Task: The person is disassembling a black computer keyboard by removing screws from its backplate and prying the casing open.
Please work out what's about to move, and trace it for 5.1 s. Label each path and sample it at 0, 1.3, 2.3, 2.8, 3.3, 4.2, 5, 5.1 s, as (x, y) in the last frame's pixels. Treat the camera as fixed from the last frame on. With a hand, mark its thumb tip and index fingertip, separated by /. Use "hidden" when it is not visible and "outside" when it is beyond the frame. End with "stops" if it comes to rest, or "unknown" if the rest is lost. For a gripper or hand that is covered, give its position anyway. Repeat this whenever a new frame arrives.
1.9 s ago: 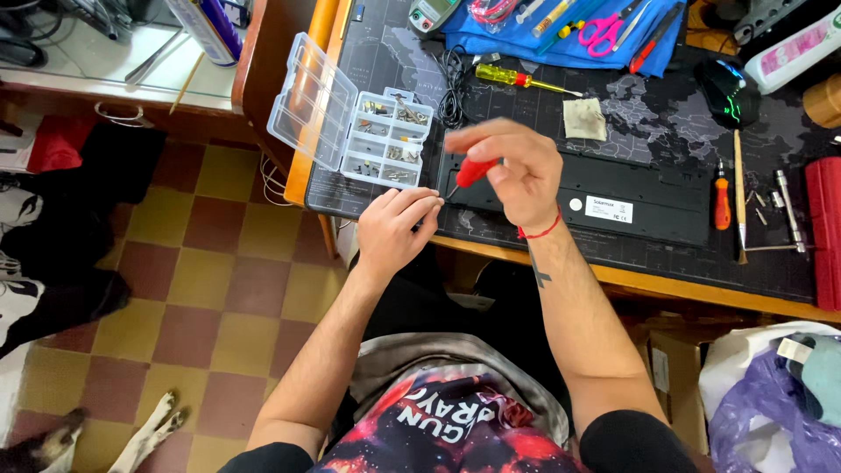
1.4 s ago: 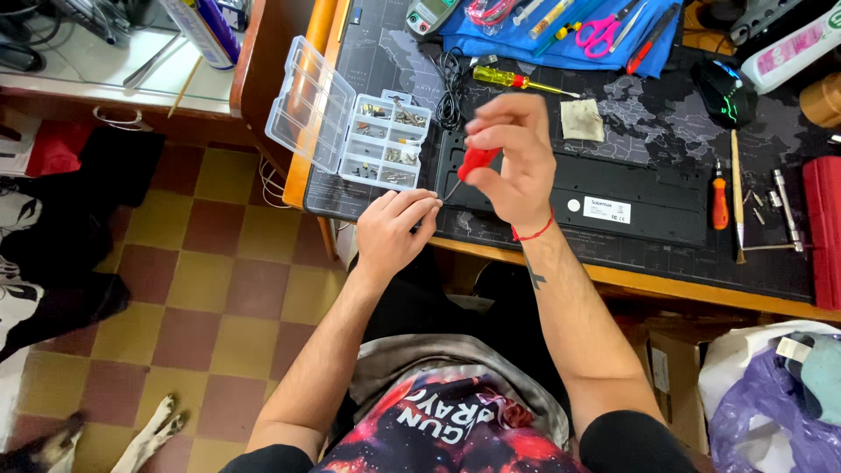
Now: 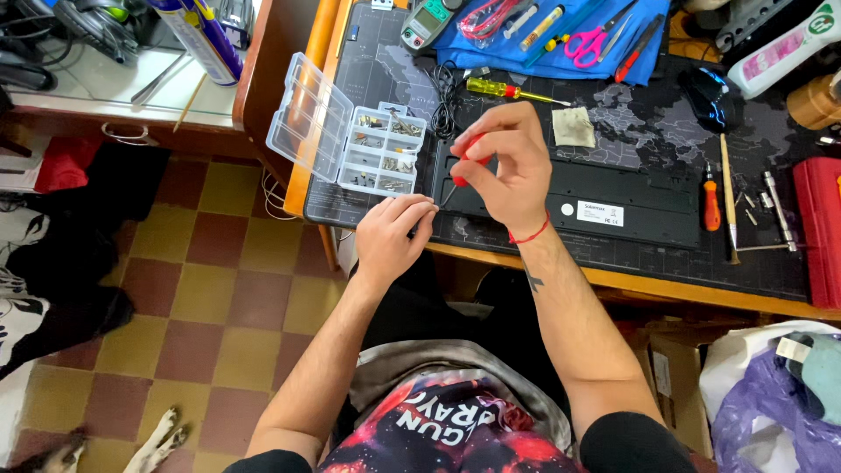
large red-handled screwdriver: (464, 171) (475, 157) (509, 140) (507, 142) (504, 143) (506, 144) (562, 165) (561, 163)
left hand: (432, 210)/(435, 209) (432, 209)/(435, 209) (440, 209)/(441, 208) (441, 194)/(438, 198) (391, 174)/(394, 164) (344, 170)/(348, 156) (481, 198)/(485, 197) (473, 195)/(483, 196)
right hand: (456, 160)/(469, 150) (476, 149)/(489, 101) (524, 126)/(542, 84) (524, 127)/(539, 86) (520, 125)/(544, 90) (522, 133)/(552, 95) (582, 152)/(615, 120) (584, 153)/(617, 118)

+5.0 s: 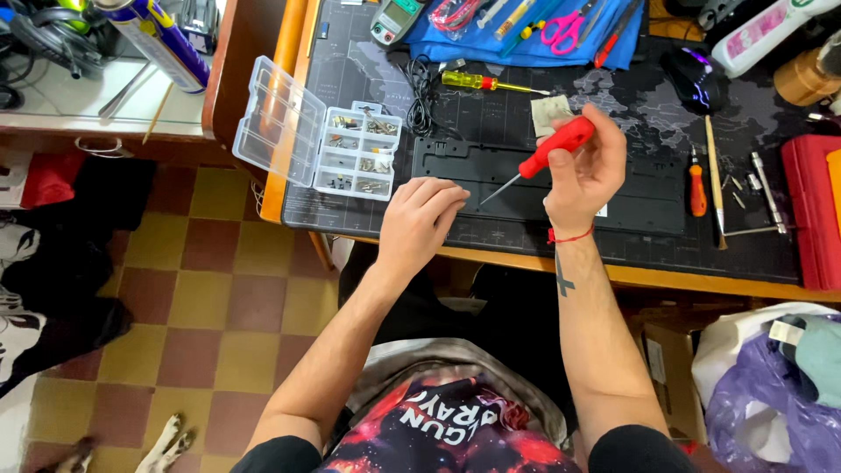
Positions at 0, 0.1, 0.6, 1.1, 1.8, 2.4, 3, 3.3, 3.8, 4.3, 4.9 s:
large red-handled screwdriver: (540, 159) (539, 157) (537, 156) (540, 158) (537, 161) (501, 174) (511, 185) (502, 181) (509, 185) (512, 182) (507, 178)
left hand: (460, 197)/(464, 195) (453, 194)/(462, 194) (441, 196)/(457, 195) (457, 197)/(462, 193) (467, 210)/(466, 201) stops
right hand: (559, 146)/(592, 110) (561, 146)/(594, 108) (561, 152)/(591, 112) (561, 149)/(595, 111) (559, 146)/(584, 110) (484, 172)/(502, 142) (492, 190)/(505, 156) (512, 162)/(503, 139) (535, 175)/(521, 160) (548, 163)/(509, 152) (512, 165)/(515, 126)

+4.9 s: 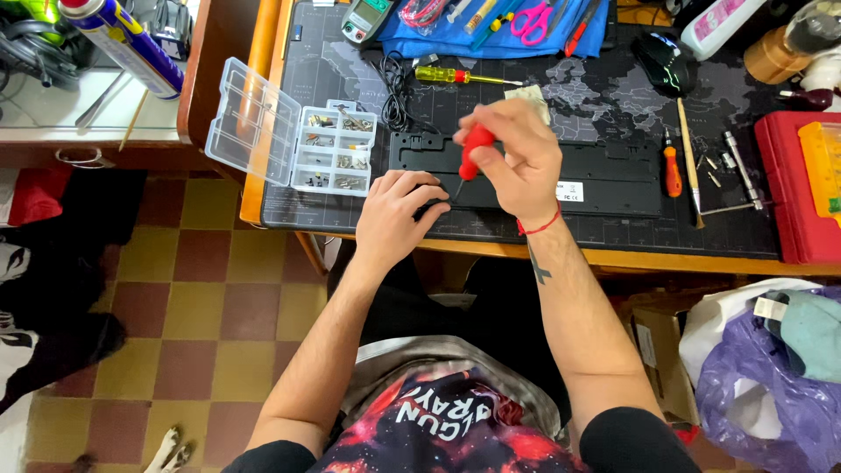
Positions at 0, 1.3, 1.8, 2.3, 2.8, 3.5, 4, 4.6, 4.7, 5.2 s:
large red-handled screwdriver: (470, 162) (490, 150) (512, 133) (527, 137) (527, 139) (524, 140) stops
left hand: (444, 204)/(443, 198) (446, 205)/(442, 197) (446, 202)/(443, 195) (450, 199)/(455, 203) (450, 192)/(449, 196) (457, 202)/(459, 201) (454, 200)/(452, 206) (448, 195)/(446, 201) (448, 198)/(447, 204) (437, 179)/(443, 160)
right hand: (475, 149)/(474, 109) (498, 135)/(519, 82) (538, 109)/(564, 63) (553, 113)/(574, 71) (551, 117)/(571, 76) (551, 118)/(568, 78) (550, 120)/(567, 80) (550, 118)/(568, 79) (548, 117)/(567, 78) (546, 121)/(574, 79)

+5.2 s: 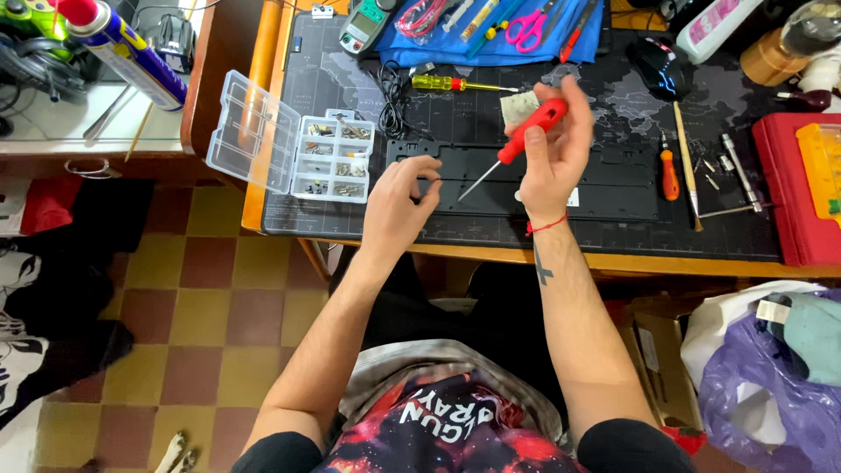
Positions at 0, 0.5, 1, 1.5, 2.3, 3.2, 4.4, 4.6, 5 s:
large red-handled screwdriver: (514, 147) (492, 148) (443, 123) (458, 121) (598, 165) (580, 163) (568, 166) stops
left hand: (433, 185)/(439, 166) (374, 179)/(366, 155) (300, 177)/(301, 169) (307, 176)/(308, 167) (506, 200)/(507, 176) (511, 207)/(508, 180) stops
right hand: (538, 127)/(566, 85) (520, 133)/(537, 92) (462, 112)/(465, 73) (478, 112)/(524, 59) (607, 165)/(671, 124) (581, 168)/(631, 118) (558, 161)/(576, 136) (578, 163)/(572, 139) (560, 163)/(574, 139)

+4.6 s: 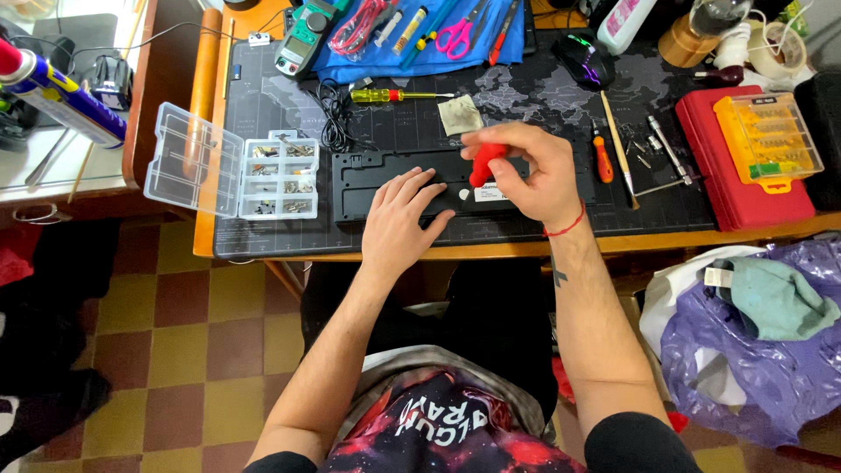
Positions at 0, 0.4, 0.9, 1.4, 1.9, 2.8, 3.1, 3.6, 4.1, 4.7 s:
large red-handled screwdriver: (481, 169) (480, 168) (482, 169) (479, 167) (487, 166) (485, 168) (484, 162) (492, 157) (516, 148) (512, 149)
left hand: (451, 212)/(443, 186) (451, 211)/(443, 186) (451, 211)/(443, 186) (451, 212)/(442, 187) (451, 212)/(442, 188) (450, 211)/(443, 187) (452, 212)/(443, 187) (449, 212)/(447, 193) (460, 213)/(461, 207) (456, 207)/(456, 209)
right hand: (488, 159)/(480, 137) (473, 160)/(481, 137) (480, 156)/(482, 137) (488, 149)/(480, 129) (509, 150)/(485, 119) (499, 155)/(479, 127) (488, 155)/(498, 113) (490, 151)/(508, 101) (527, 132)/(552, 91) (518, 136)/(555, 90)

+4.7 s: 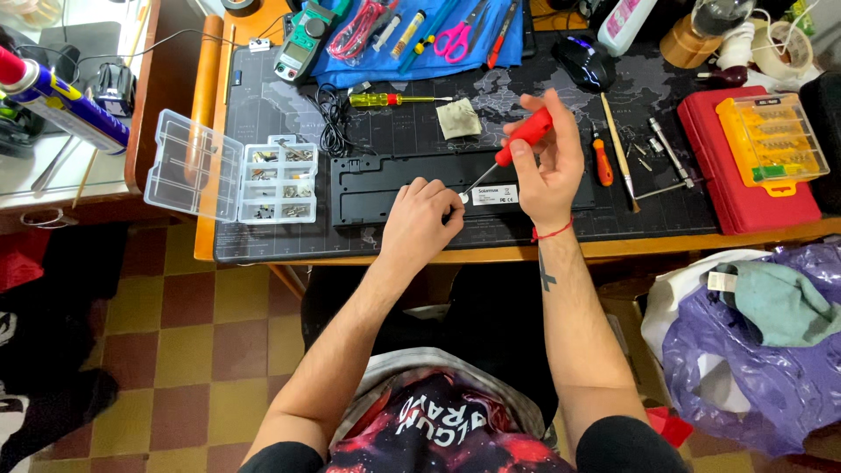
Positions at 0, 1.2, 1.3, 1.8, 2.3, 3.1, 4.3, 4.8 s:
large red-handled screwdriver: (509, 152) (398, 137) (398, 137) (394, 142) (386, 151) (449, 130) (619, 142) (603, 143)
left hand: (454, 210)/(454, 213) (322, 181)/(326, 175) (313, 187)/(313, 180) (283, 190)/(273, 175) (243, 204)/(242, 190) (353, 200)/(358, 186) (507, 199)/(499, 171) (507, 198)/(501, 175)
right hand: (515, 139)/(551, 94) (402, 122)/(416, 82) (405, 123)/(419, 82) (408, 132)/(425, 90) (396, 138)/(413, 106) (465, 120)/(486, 81) (638, 147)/(696, 115) (618, 146)/(674, 113)

